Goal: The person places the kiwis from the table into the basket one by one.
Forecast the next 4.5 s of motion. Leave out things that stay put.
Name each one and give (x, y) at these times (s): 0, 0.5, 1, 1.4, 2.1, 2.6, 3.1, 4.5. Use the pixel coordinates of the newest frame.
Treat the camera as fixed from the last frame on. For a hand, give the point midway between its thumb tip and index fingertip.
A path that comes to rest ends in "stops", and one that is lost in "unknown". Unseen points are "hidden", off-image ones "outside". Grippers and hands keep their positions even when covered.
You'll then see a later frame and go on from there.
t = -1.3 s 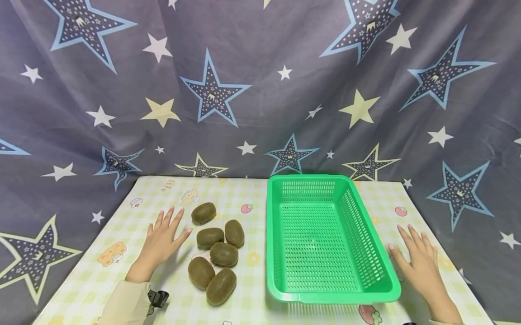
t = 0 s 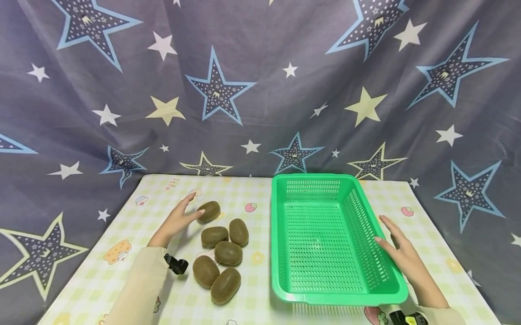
brown kiwi: (208, 212) (208, 212) (208, 212) (208, 212) (207, 212) (208, 207) (217, 204) (252, 204)
left hand: (194, 200) (200, 200) (204, 204) (205, 205) (204, 206) (205, 203) (214, 201) (248, 200)

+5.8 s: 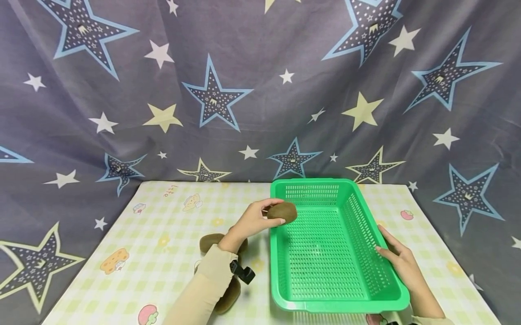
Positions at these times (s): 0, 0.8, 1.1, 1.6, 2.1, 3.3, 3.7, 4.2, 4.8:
brown kiwi: (282, 213) (291, 214) (293, 214) (294, 228) (343, 271) stops
left hand: (277, 209) (287, 210) (288, 211) (288, 212) (278, 212) (233, 212) (226, 217) (218, 222) (213, 230)

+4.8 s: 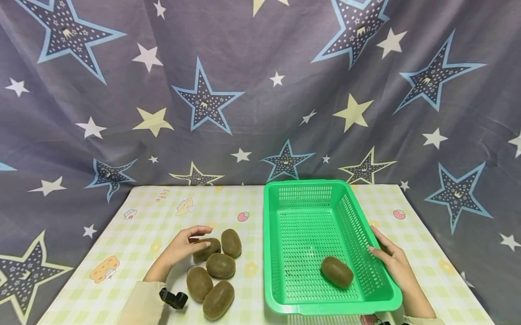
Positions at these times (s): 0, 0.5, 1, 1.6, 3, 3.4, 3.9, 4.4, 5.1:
brown kiwi: (207, 248) (207, 248) (206, 248) (206, 248) (219, 230) (230, 228) (240, 229) (249, 231) (265, 231)
left hand: (206, 234) (203, 239) (203, 242) (203, 241) (217, 224) (228, 222) (238, 222) (248, 224) (263, 224)

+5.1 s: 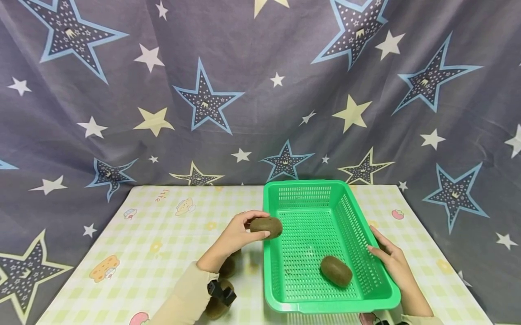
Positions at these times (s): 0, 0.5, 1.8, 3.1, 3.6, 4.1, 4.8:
brown kiwi: (266, 227) (276, 229) (312, 274) stops
left hand: (263, 223) (272, 224) (277, 221) (225, 235) (214, 243) (213, 251) (217, 257)

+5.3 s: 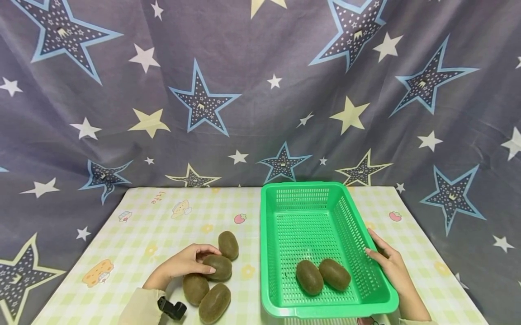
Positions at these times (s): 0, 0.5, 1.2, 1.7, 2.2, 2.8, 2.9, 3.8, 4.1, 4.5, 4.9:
brown kiwi: (217, 267) (218, 260) (231, 247) (243, 239) (252, 235) (267, 231) (269, 231) (287, 234) (287, 236) (305, 254) (305, 254)
left hand: (212, 260) (213, 255) (225, 242) (237, 234) (246, 231) (259, 226) (262, 225) (279, 228) (279, 231) (275, 230) (263, 228)

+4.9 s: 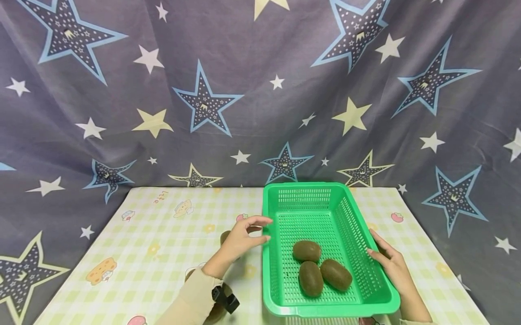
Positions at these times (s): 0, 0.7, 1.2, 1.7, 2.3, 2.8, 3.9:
brown kiwi: (225, 238) (225, 238) (225, 238) (225, 238) (230, 244) (230, 244) (229, 249)
left hand: (265, 228) (240, 231) (230, 230) (226, 228) (229, 236) (229, 240) (228, 240)

